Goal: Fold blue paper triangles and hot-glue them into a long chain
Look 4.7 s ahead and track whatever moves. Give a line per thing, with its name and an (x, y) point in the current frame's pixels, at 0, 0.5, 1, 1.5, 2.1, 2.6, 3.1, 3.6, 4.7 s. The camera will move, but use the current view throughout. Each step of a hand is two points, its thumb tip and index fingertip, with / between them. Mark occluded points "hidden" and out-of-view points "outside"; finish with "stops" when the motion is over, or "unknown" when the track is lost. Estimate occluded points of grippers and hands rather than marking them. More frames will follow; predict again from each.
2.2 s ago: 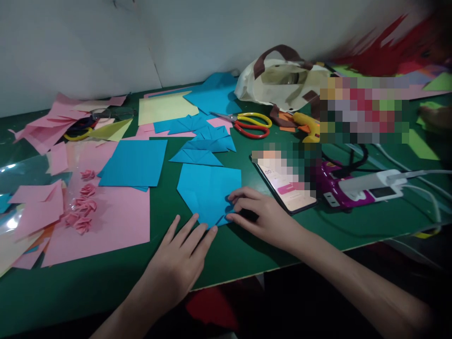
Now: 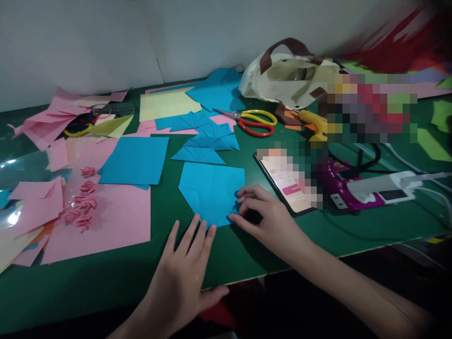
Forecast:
left hand: (227, 279)/(216, 229) (219, 272)/(216, 230) (215, 271)/(214, 230) (216, 273)/(210, 232) (214, 270)/(210, 231) (214, 268)/(216, 229) (217, 269)/(216, 230) (216, 273)/(212, 240) (213, 268)/(213, 231)
right hand: (232, 214)/(242, 220) (232, 212)/(241, 219) (232, 213)/(241, 220) (233, 211)/(240, 219) (232, 210)/(243, 218) (234, 211)/(236, 208) (235, 226)/(221, 223) (253, 216)/(245, 230) (238, 234)/(227, 229)

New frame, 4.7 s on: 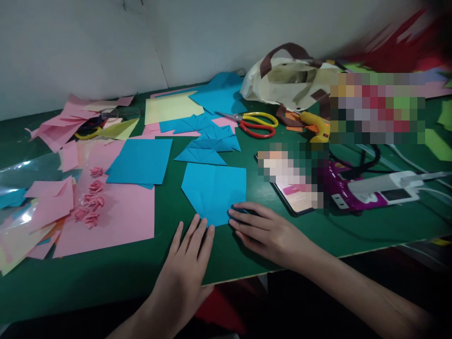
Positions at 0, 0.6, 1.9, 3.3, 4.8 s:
left hand: (214, 265)/(214, 229) (217, 265)/(217, 227) (218, 267)/(219, 226) (217, 270)/(215, 239) (216, 267)/(217, 234)
right hand: (239, 231)/(228, 227) (242, 233)/(229, 227) (237, 222)/(229, 214) (226, 236)/(221, 226) (222, 229)/(233, 225)

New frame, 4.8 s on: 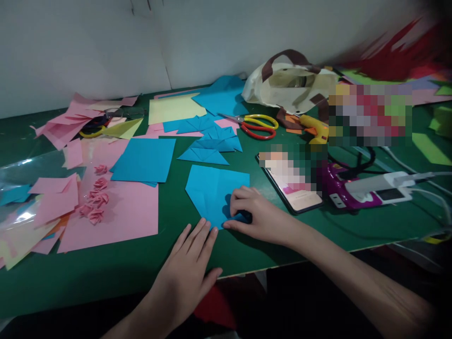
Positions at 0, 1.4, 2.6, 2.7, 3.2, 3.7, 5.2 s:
right hand: (224, 225)/(235, 222) (224, 225)/(235, 223) (220, 233)/(229, 226) (221, 230)/(229, 226) (220, 226)/(229, 224) (220, 227)/(229, 224) (230, 221)/(246, 220)

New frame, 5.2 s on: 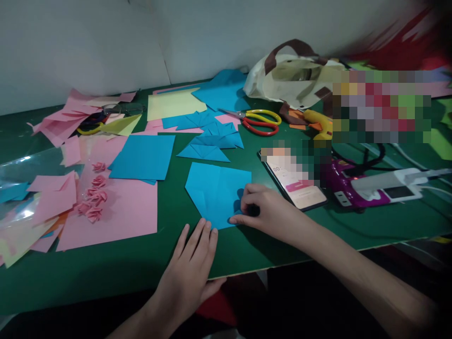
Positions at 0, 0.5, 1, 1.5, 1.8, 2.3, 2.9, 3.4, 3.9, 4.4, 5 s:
partly folded blue paper sheet: (217, 194) (217, 193) (217, 193) (216, 193) (215, 193) (213, 196) (210, 208) (211, 208) (209, 208) (207, 213) (206, 212)
left hand: (226, 267)/(219, 232) (222, 262)/(216, 233) (221, 263)/(218, 241) (220, 261)/(219, 229) (223, 268)/(220, 231) (233, 278)/(224, 235) (249, 292)/(237, 260) (227, 239)/(235, 226) (223, 239)/(219, 216) (221, 237)/(219, 205) (223, 239)/(218, 207)
right hand: (230, 220)/(248, 219) (232, 218)/(225, 217) (234, 228)/(227, 224) (223, 215)/(222, 212) (219, 214)/(227, 205) (225, 194)/(228, 192) (229, 190)/(228, 182) (229, 190)/(230, 175) (233, 191)/(237, 161) (228, 209)/(219, 209) (223, 202)/(206, 194)

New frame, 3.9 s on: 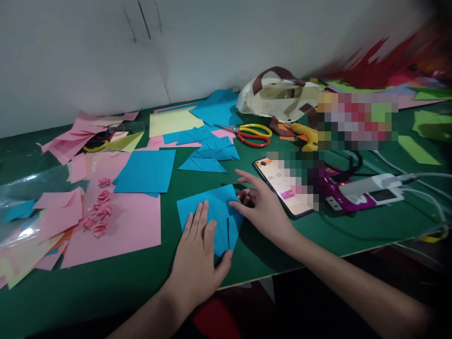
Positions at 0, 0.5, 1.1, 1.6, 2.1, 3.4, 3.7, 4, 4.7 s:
left hand: (226, 249)/(221, 226) (224, 247)/(220, 215) (226, 249)/(219, 216) (227, 250)/(215, 215) (225, 248)/(213, 211) (225, 249)/(225, 211) (224, 247)/(235, 220) (224, 247)/(234, 219) (219, 239)/(222, 209)
right hand: (232, 201)/(234, 172) (229, 218)/(221, 219) (223, 212)/(208, 205) (222, 208)/(209, 194) (236, 207)/(231, 198) (242, 209)/(227, 199) (240, 208)/(229, 195) (237, 218)/(222, 208) (240, 226)/(226, 214)

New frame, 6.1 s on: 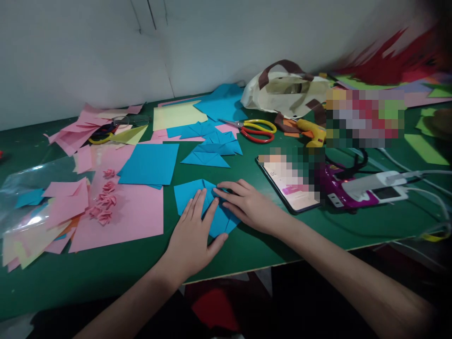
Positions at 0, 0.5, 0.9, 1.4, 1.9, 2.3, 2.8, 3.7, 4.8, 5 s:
partly folded blue paper sheet: (208, 206) (208, 206) (208, 206) (207, 207) (207, 207) (207, 208) (207, 208) (209, 207) (210, 217) (210, 218)
left hand: (225, 232)/(218, 200) (225, 233)/(218, 202) (225, 235)/(218, 206) (227, 234)/(213, 198) (227, 235)/(212, 198) (227, 234)/(214, 200) (227, 234)/(212, 199) (225, 235)/(211, 196) (226, 240)/(212, 202) (225, 241)/(212, 203)
right hand: (226, 203)/(213, 193) (216, 196)/(204, 184) (217, 195)/(204, 183) (217, 197)/(203, 184) (219, 197)/(204, 184) (218, 199)/(203, 182) (219, 198)/(205, 184) (232, 208)/(232, 203) (230, 199)/(211, 193) (230, 197)/(210, 186)

